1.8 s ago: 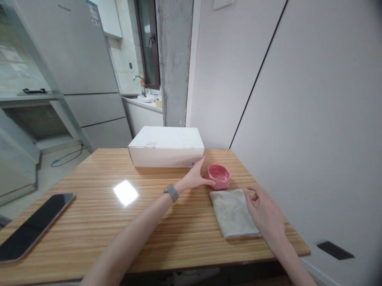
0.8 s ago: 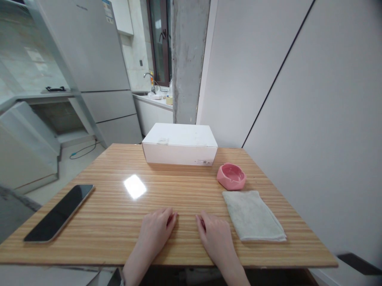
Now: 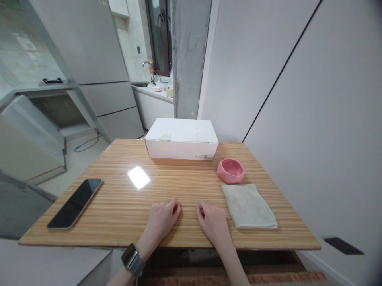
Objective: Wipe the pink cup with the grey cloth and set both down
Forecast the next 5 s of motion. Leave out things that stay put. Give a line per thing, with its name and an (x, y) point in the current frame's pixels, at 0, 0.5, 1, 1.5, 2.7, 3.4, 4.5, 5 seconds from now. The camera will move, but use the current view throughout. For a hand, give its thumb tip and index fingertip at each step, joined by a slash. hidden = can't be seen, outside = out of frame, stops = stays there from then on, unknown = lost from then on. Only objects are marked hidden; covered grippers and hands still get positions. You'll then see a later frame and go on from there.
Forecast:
pink cup: (231, 171) (231, 171) (231, 171) (231, 171) (231, 171) (233, 170) (151, 164) (150, 166)
grey cloth: (248, 206) (248, 206) (248, 206) (248, 206) (248, 206) (248, 206) (247, 205) (211, 222)
left hand: (178, 204)/(175, 211) (178, 204)/(175, 210) (178, 203)/(175, 213) (179, 204)/(175, 213) (182, 203)/(178, 212) (244, 180)/(227, 162) (156, 167)/(140, 157) (181, 216)/(183, 202)
right hand: (200, 207)/(200, 214) (200, 207)/(201, 215) (200, 208)/(201, 216) (200, 207)/(201, 216) (200, 209)/(201, 215) (201, 213)/(203, 218) (230, 223)/(234, 213) (201, 232)/(195, 223)

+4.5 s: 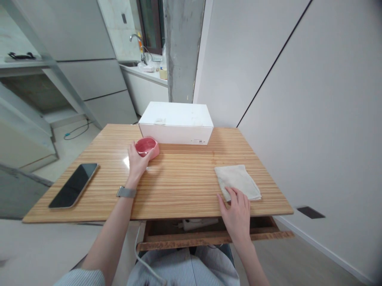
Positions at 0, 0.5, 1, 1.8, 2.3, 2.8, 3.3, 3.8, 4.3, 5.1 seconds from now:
pink cup: (147, 148) (147, 149) (147, 149) (147, 149) (147, 149) (147, 149) (147, 149) (147, 149) (149, 146) (183, 151)
grey cloth: (237, 181) (205, 194) (185, 201) (121, 192) (114, 195) stops
left hand: (152, 150)/(135, 141) (178, 192)/(179, 180) (167, 201)/(168, 189) (115, 192)/(113, 184) (173, 192)/(171, 199) (173, 193)/(171, 200) (173, 193)/(171, 200) (173, 194)/(171, 200) (159, 150)/(139, 136) (192, 154)/(181, 139)
right hand: (221, 196)/(225, 188) (196, 204)/(190, 197) (205, 203)/(201, 197) (222, 195)/(221, 193) (200, 189)/(202, 196) stops

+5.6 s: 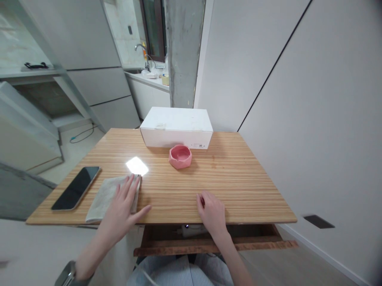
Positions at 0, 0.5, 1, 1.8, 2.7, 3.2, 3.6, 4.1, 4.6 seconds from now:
pink cup: (180, 156) (180, 156) (180, 156) (182, 157) (191, 166) (184, 164) (182, 160) (180, 155) (177, 175)
grey cloth: (110, 198) (136, 198) (194, 202) (202, 193) (196, 172) (192, 159) (182, 164) (189, 158) (187, 167)
left hand: (147, 204)/(140, 178) (141, 210)/(146, 200) (211, 232)/(213, 210) (189, 167)/(177, 147) (181, 158)/(190, 157) (180, 157)/(187, 154) (171, 153)/(184, 154) (178, 156)/(187, 152) (182, 157)/(188, 164)
right hand: (200, 196)/(201, 204) (193, 198)/(189, 208) (209, 188)/(197, 188) (215, 188)/(208, 183) unknown

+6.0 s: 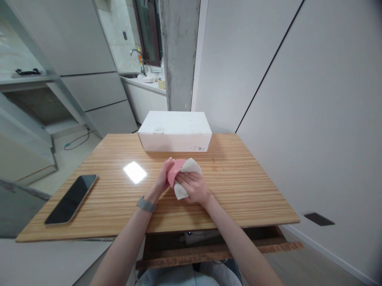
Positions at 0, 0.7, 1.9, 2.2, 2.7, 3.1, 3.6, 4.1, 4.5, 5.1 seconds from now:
pink cup: (175, 172) (185, 168) (182, 172) (187, 167) (177, 177) (181, 171) (175, 177) (180, 171) (180, 169) (174, 179)
grey cloth: (188, 175) (196, 169) (195, 171) (200, 169) (191, 176) (194, 169) (189, 174) (192, 168) (194, 167) (187, 174)
left hand: (173, 159)/(183, 163) (180, 162)/(187, 162) (178, 161)/(185, 161) (179, 163)/(185, 163) (178, 160)/(189, 167) (177, 161)/(183, 164) (173, 159)/(184, 167) (178, 161)/(186, 163) (176, 162)/(186, 166) (181, 162)/(187, 165)
right hand: (180, 193)/(174, 177) (187, 184)/(182, 171) (187, 185)/(181, 176) (191, 182)/(185, 171) (185, 193)/(177, 179) (187, 182)/(181, 173) (182, 190)/(177, 177) (184, 179)/(179, 175) (184, 177)/(180, 169) (180, 189)/(174, 178)

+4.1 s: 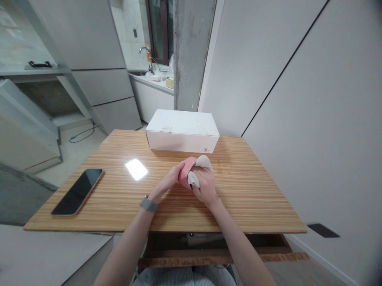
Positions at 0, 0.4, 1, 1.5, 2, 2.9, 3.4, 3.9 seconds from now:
pink cup: (186, 172) (186, 169) (180, 179) (189, 167) (184, 176) (184, 177) (190, 169) (183, 182)
grey cloth: (199, 169) (201, 168) (193, 174) (202, 169) (197, 173) (197, 174) (204, 168) (196, 175)
right hand: (191, 180)/(185, 175) (190, 178)/(187, 170) (186, 190)/(180, 178) (193, 180)/(188, 172) (189, 188)/(184, 178) (189, 188)/(184, 178) (195, 178)/(192, 178) (188, 191)/(185, 183)

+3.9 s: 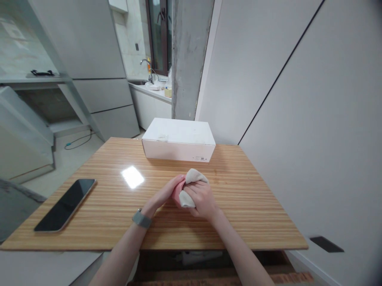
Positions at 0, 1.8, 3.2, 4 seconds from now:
pink cup: (178, 193) (179, 193) (188, 178) (183, 175)
grey cloth: (192, 186) (192, 188) (222, 171) (199, 181)
left hand: (184, 175)/(192, 177) (184, 174)/(191, 179) (178, 171)/(184, 169) (171, 168)/(177, 167)
right hand: (183, 203)/(180, 194) (186, 203)/(182, 197) (231, 167)/(226, 162) (203, 175)/(196, 169)

